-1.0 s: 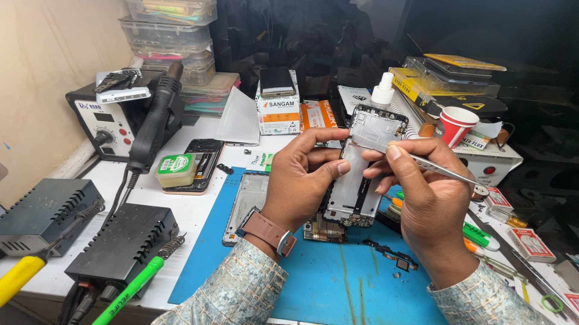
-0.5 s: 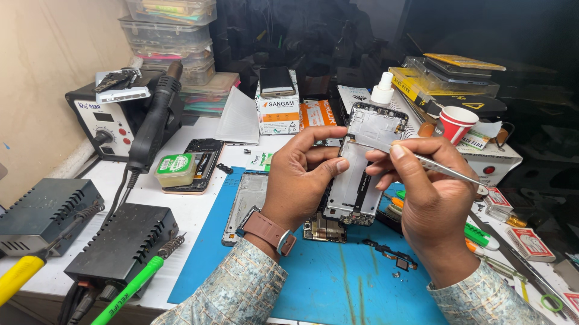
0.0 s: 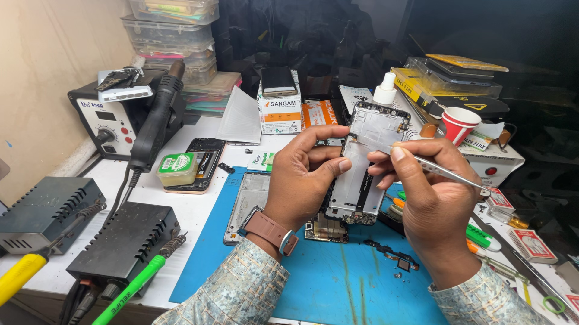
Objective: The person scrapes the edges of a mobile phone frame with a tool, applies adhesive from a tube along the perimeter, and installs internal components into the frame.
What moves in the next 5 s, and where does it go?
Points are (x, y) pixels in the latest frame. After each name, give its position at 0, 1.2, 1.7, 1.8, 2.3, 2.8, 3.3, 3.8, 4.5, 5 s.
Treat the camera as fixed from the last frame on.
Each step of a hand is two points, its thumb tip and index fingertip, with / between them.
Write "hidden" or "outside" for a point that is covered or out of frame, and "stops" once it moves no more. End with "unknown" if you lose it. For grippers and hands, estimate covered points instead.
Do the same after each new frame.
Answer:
silver phone frame with black flex cable: (364, 164) (360, 157) (361, 157) (362, 158) (365, 162) (369, 167) (370, 171) (362, 180) (372, 180) (373, 182)
metal tweezers: (423, 164) (449, 145) (469, 217) (468, 232) hidden hidden hidden hidden hidden hidden
left hand: (348, 163)/(346, 131) (341, 160)/(315, 103) (340, 157)/(332, 143) (341, 156)/(333, 144) (341, 160)/(336, 146) (340, 152)/(342, 148) (342, 156)/(344, 153) (334, 145)/(340, 153) (350, 161)/(350, 166) (342, 159)/(354, 164)
right hand: (401, 150)/(397, 153) (436, 130)/(420, 125) (481, 221)/(453, 206) (483, 235)/(450, 218) (423, 189)/(409, 178) (380, 176)/(370, 169) (380, 180)/(372, 172) (376, 189)/(367, 180) (387, 181)/(369, 173) (388, 182)/(366, 176)

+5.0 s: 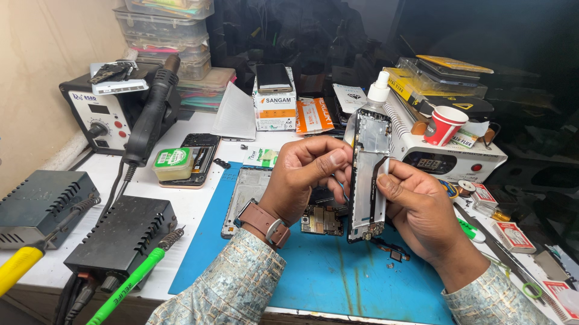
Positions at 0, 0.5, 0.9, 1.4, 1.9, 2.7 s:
left hand: (340, 152)/(352, 157) (344, 161)/(348, 161) (342, 163)/(343, 165) (343, 164)/(342, 165) (343, 164)/(342, 165) (334, 155)/(335, 157)

